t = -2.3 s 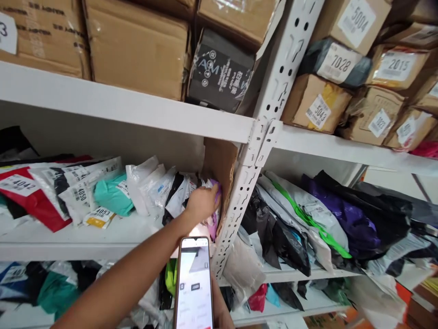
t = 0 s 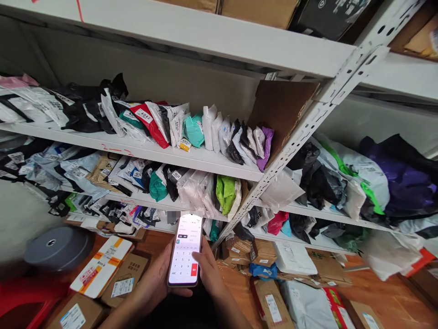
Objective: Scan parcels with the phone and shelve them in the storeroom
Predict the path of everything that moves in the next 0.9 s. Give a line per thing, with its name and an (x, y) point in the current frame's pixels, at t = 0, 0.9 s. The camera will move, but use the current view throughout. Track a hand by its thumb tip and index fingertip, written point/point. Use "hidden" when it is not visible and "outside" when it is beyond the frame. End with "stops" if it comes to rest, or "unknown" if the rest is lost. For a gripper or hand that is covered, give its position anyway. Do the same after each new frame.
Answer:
smartphone: (187, 249) (187, 266)
right hand: (192, 253)/(190, 232) (196, 264)/(193, 244)

